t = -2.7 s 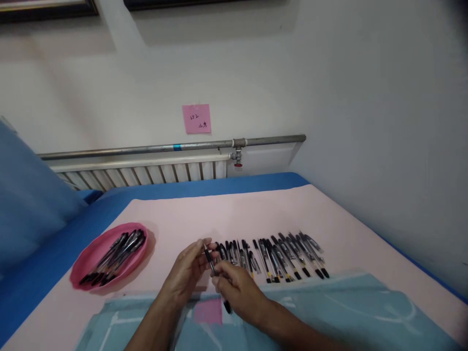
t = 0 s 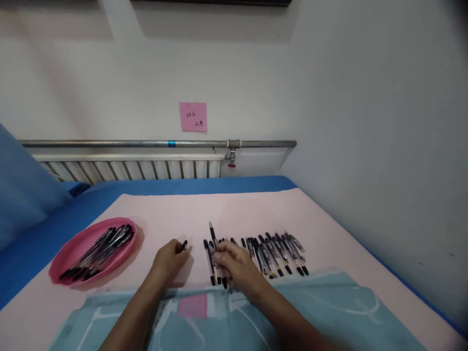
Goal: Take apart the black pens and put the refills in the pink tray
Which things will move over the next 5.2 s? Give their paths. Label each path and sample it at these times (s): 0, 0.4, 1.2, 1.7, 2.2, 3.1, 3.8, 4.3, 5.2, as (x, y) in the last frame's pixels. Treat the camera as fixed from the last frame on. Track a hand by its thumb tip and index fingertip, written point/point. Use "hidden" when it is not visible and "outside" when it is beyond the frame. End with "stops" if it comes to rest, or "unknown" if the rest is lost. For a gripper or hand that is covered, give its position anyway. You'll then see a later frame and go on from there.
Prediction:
black pen: (218, 255) (206, 275) (206, 273) (208, 272) (165, 262) (92, 246) stops
clear and black pen cap: (183, 247) (179, 235) (191, 242) (199, 246) hidden hidden hidden hidden hidden
black pen: (209, 262) (209, 262) (209, 262) (209, 262) (209, 262) (209, 262) (197, 253) (248, 250) (228, 259)
black pen refill: hidden hidden hidden hidden hidden hidden (210, 263) (214, 264) (198, 226)
left hand: (189, 249)/(186, 252) (180, 236)/(180, 236) (196, 243)/(192, 245) (204, 246)/(201, 251) unknown
right hand: (216, 253)/(216, 255) (204, 276)/(203, 279) (205, 274)/(206, 277) (207, 270)/(207, 274) (201, 267)/(200, 269) (225, 244)/(222, 245) (220, 249)/(217, 254) (234, 238)/(232, 249) (221, 252)/(222, 263)

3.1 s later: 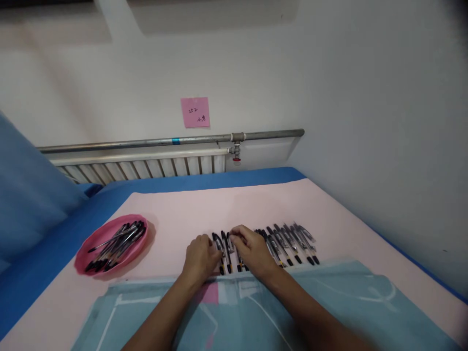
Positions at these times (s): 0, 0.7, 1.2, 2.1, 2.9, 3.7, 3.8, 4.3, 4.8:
black pen: (218, 253) (205, 244) (254, 239) (235, 248) (227, 250) (236, 242) stops
black pen refill: hidden (219, 255) (223, 256) (205, 219) (202, 217) (230, 221) stops
left hand: (217, 249)/(211, 245) (206, 244)/(206, 250) (218, 257)/(213, 255) (209, 222)/(210, 219) (207, 220)/(208, 218) (220, 248)/(223, 251) (221, 250)/(225, 252) (224, 246)/(221, 252) (221, 250)/(220, 258)
right hand: (232, 236)/(229, 237) (228, 241)/(225, 246) (241, 230)/(240, 240) (229, 244)/(230, 254) (225, 251)/(230, 260) (232, 237)/(233, 245) stops

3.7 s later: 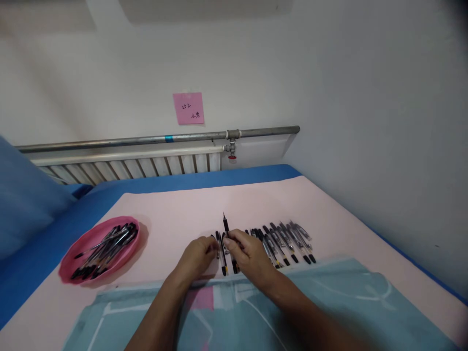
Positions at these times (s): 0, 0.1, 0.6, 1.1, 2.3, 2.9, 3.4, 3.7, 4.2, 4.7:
black pen: (230, 246) (230, 245) (230, 246) (230, 247) (224, 257) stops
left hand: (215, 250)/(219, 252) (216, 252)/(221, 253) (219, 248)/(217, 253) (216, 252)/(215, 259) (205, 232)/(207, 229) (211, 233)/(206, 240) (208, 227)/(211, 231) (208, 226)/(209, 233) (209, 227)/(213, 227) (210, 228)/(211, 234)
right hand: (227, 239)/(228, 247) (227, 239)/(228, 248) (226, 241)/(227, 249) (226, 242)/(227, 250) (220, 256)/(225, 264) (220, 255)/(220, 257) (216, 255)/(217, 262) stops

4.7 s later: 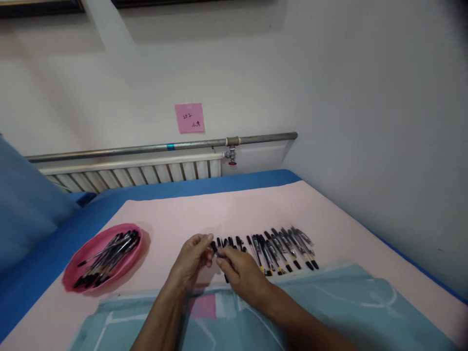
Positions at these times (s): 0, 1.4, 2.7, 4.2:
clear and black pen cap: hidden hidden (197, 232) (215, 238)
left hand: (211, 235)/(213, 240) (214, 238)/(212, 245) (199, 231)/(198, 234) (222, 238)/(220, 242)

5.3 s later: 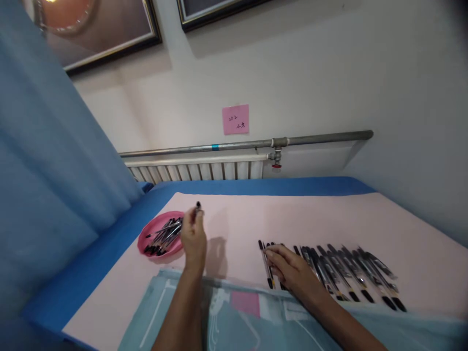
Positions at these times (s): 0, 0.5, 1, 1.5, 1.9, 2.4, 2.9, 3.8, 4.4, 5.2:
black pen: (195, 218) (162, 238) (157, 241) (155, 240) hidden hidden hidden hidden hidden hidden
black pen: (265, 264) (265, 264) (265, 264) (265, 264) (265, 264) (265, 264) (264, 265) (294, 250) (292, 252) (287, 261)
black pen refill: hidden hidden hidden hidden hidden (280, 266) (280, 266) (265, 265) (258, 256) (243, 220)
left hand: (202, 215)/(201, 210) (169, 228)/(170, 222) (172, 235)/(172, 232) (170, 241)/(172, 234) (178, 231)/(174, 230) (224, 232)/(221, 233) (264, 256)/(262, 260) (265, 257)/(258, 261) (263, 257)/(257, 263) (247, 220)/(244, 222)
right hand: (266, 250)/(264, 257) (270, 253)/(267, 258) (270, 255)/(267, 260) (271, 255)/(268, 261) (273, 256)/(269, 263) (302, 240)/(296, 243) (304, 242)/(297, 244) (293, 249)/(288, 243) (289, 255)/(289, 252) (278, 253)/(276, 264)

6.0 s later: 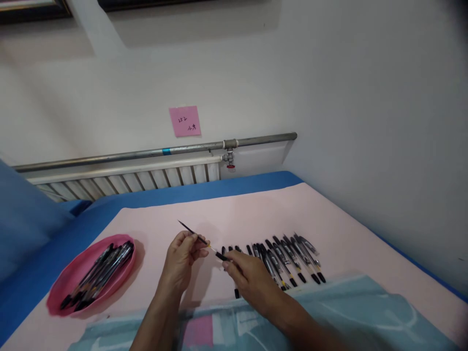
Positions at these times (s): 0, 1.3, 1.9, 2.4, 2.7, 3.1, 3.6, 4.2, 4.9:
black pen: (235, 267) (236, 267) (236, 265) (247, 258) (247, 260) (246, 262) (234, 273) (238, 268) (240, 268)
black pen refill: (196, 235) (195, 234) (197, 236) (232, 237) (232, 237) (230, 239) (216, 256) hidden hidden
small pen tip cone: hidden hidden hidden hidden hidden hidden (203, 239) (216, 245) (220, 250)
left hand: (198, 233)/(196, 238) (197, 233)/(194, 238) (200, 234)/(200, 241) (222, 251)/(223, 251) (223, 271)/(229, 273) (223, 270)/(223, 278) (202, 238)/(203, 235) (215, 242)/(216, 240) (222, 245)/(221, 252)
right hand: (226, 262)/(227, 271) (228, 261)/(226, 268) (229, 259)/(226, 265) (234, 249)/(232, 255) (236, 249)/(234, 255) (234, 251)/(233, 258) (222, 266)/(224, 275) (224, 262)/(225, 270) (226, 259)/(230, 272)

